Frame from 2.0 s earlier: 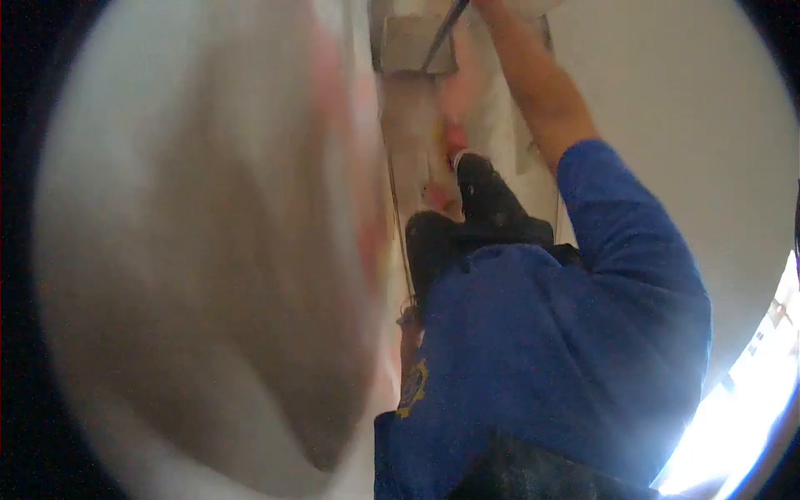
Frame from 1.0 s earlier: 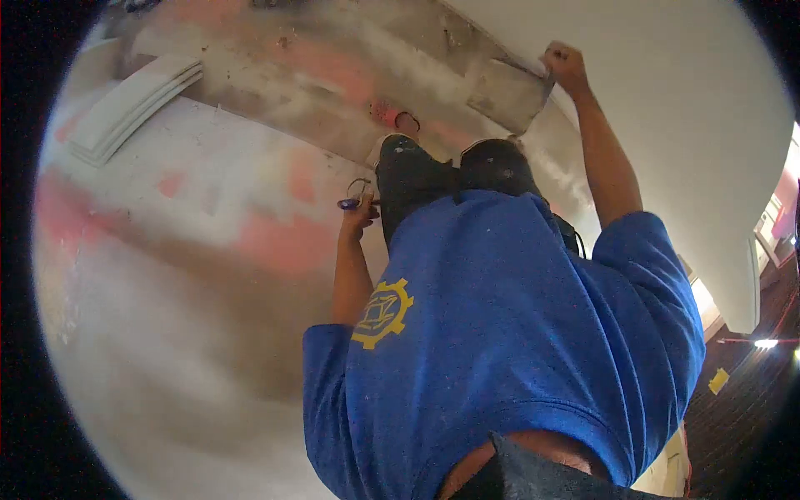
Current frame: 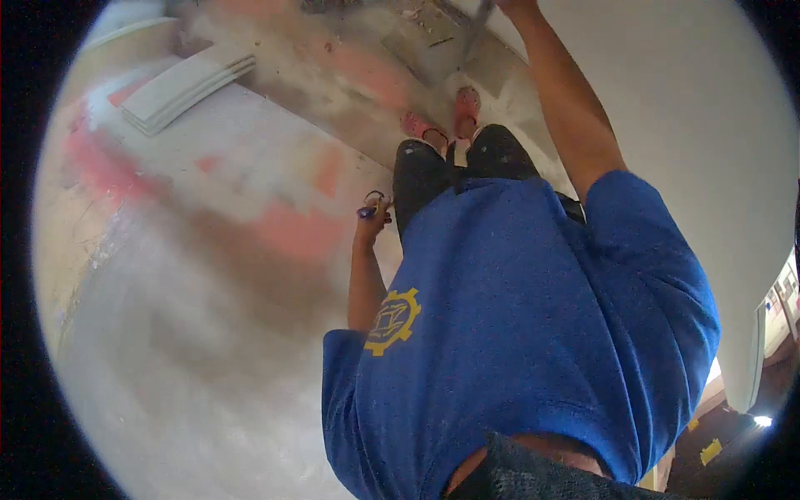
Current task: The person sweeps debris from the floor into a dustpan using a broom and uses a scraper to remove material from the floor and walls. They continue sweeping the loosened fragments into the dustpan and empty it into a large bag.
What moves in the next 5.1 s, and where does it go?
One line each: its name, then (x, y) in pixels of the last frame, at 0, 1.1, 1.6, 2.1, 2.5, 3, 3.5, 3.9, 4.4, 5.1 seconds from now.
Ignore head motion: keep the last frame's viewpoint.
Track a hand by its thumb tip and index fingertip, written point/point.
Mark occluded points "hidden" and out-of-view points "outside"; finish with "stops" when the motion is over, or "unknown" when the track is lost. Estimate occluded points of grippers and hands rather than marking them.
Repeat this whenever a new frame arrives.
long-handled gray metal dustpan: hidden (400, 30) outside outside outside hidden hidden hidden hidden hidden
yellow and purple broom: hidden (314, 168) (336, 146) (360, 71) (314, 92) (181, 66) hidden hidden hidden hidden

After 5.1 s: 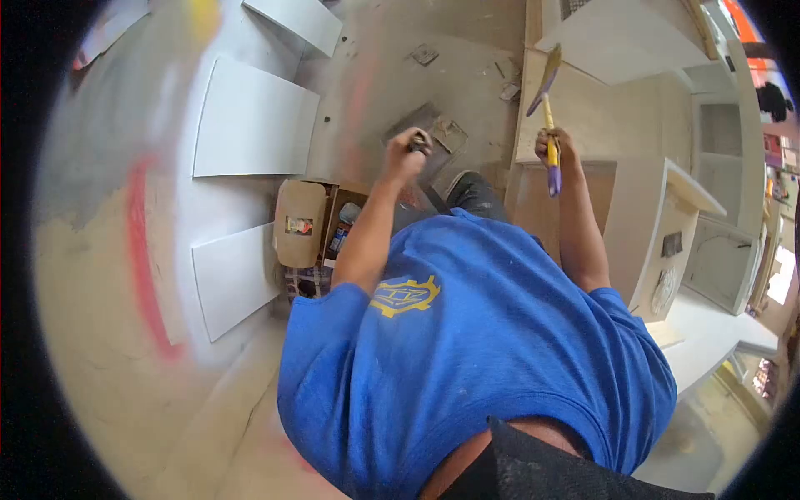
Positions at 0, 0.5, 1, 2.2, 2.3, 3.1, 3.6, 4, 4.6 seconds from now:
long-handled gray metal dustpan: (431, 140) (398, 73) (382, 18) outside outside outside outside outside outside
yellow and purple broom: (548, 112) (540, 92) (510, 40) outside outside outside outside outside outside
left hand: (419, 152)/(424, 147) (374, 88)/(373, 85) (349, 21)/(352, 16) outside outside outside outside outside outside
right hand: (547, 128)/(546, 131) (554, 104)/(557, 107) (535, 51)/(537, 51) outside outside outside outside outside outside

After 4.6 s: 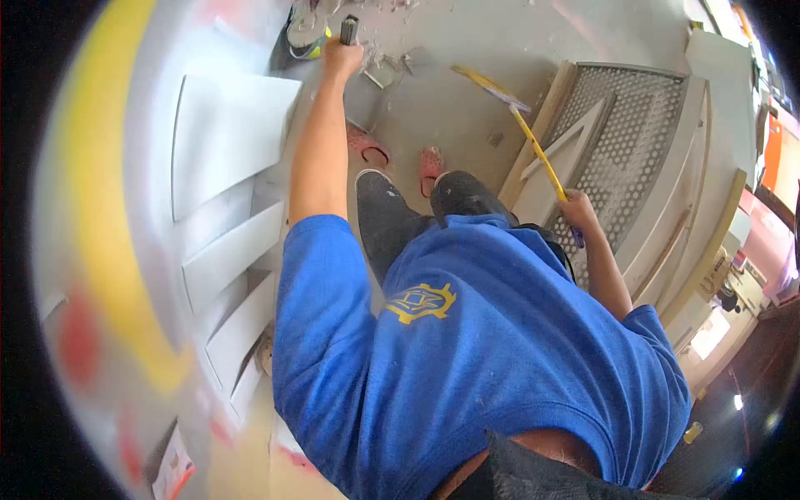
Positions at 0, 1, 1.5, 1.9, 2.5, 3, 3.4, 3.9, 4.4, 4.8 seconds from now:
long-handled gray metal dustpan: (365, 90) (395, 23) (376, 41) (356, 57) (336, 91) (339, 106) (341, 133) (357, 123) (367, 90) (387, 119)
yellow and purple broom: (528, 134) (474, 5) (444, 16) outside (403, 39) (471, 31) (394, 118) (414, 65) (376, 16) outside
left hand: (356, 38)/(350, 49) (378, 80)/(377, 79) (369, 94)/(368, 94) (361, 119)/(360, 118) (348, 143)/(346, 143) (327, 162)/(327, 161) (333, 179)/(332, 179) (353, 196)/(350, 199) (398, 152)/(394, 156) (445, 168)/(445, 174)
right hand: (559, 202)/(561, 201) (512, 37)/(511, 35) (483, 41)/(484, 42) (437, 22)/(442, 21) (438, 56)/(443, 53) (500, 71)/(505, 76) (456, 140)/(451, 134) (447, 90)/(448, 88) (413, 22)/(415, 21) outside

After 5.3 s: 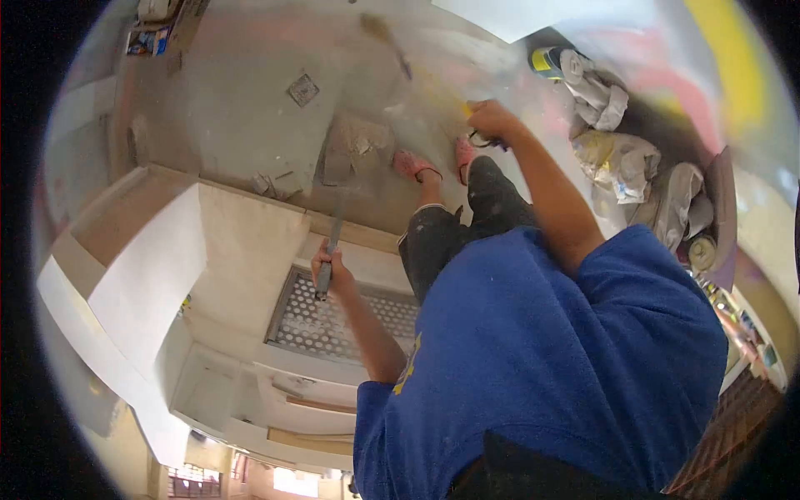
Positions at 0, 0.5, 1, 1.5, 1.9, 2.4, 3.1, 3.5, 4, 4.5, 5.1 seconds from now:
long-handled gray metal dustpan: (352, 156) (345, 188) (499, 263) (593, 271) (611, 293) (609, 304) (591, 302) (570, 317) (537, 319) (539, 316) (562, 316)
yellow and purple broom: (428, 82) (352, 80) (436, 91) (536, 179) (493, 218) (576, 311) (521, 282) (513, 255) (493, 215) (502, 207) (507, 253)
left hand: (336, 251)/(329, 259) (381, 285)/(378, 294) (567, 313)/(570, 316) (662, 303)/(661, 306) (666, 309)/(667, 312) (653, 301)/(656, 304) (632, 317)/(633, 317) (598, 334)/(596, 334) (527, 351)/(530, 350) (534, 349)/(534, 347) (578, 340)/(576, 340)
right hand: (470, 119)/(472, 119) (386, 80)/(394, 78) (487, 60)/(477, 56) (551, 148)/(548, 142) (513, 180)/(504, 178) (571, 296)/(572, 291) (538, 264)/(527, 258) (534, 232)/(521, 227) (524, 185)/(514, 179) (532, 172)/(519, 167) (536, 234)/(526, 228)

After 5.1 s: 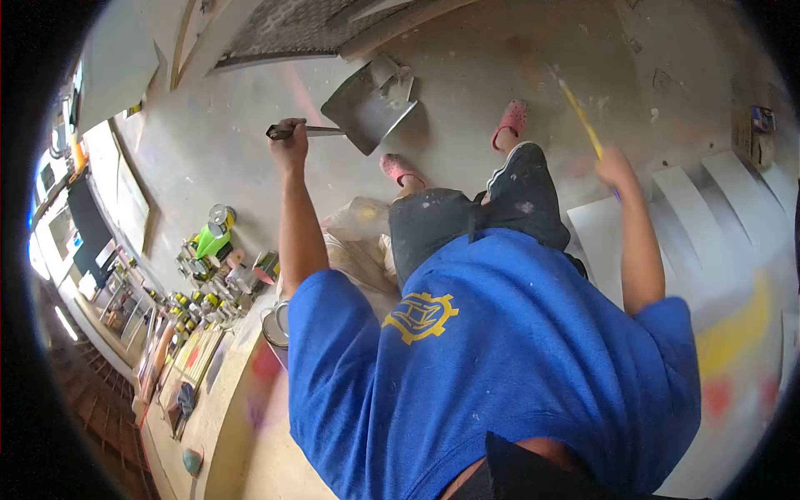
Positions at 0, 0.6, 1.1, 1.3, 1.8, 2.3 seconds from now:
long-handled gray metal dustpan: (369, 107) (288, 164) (287, 171) (285, 175) (277, 180) (243, 209)
yellow and purple broom: (578, 110) (346, 146) (348, 153) (338, 168) (345, 157) (306, 167)
left hand: (297, 126)/(297, 122) (274, 187)/(274, 183) (273, 198)/(273, 194) (271, 198)/(272, 195) (253, 219)/(251, 216) (211, 309)/(208, 307)
right hand: (600, 163)/(599, 154) (390, 187)/(391, 178) (380, 180)/(385, 176) (385, 219)/(386, 202) (379, 193)/(383, 186) (348, 193)/(359, 191)

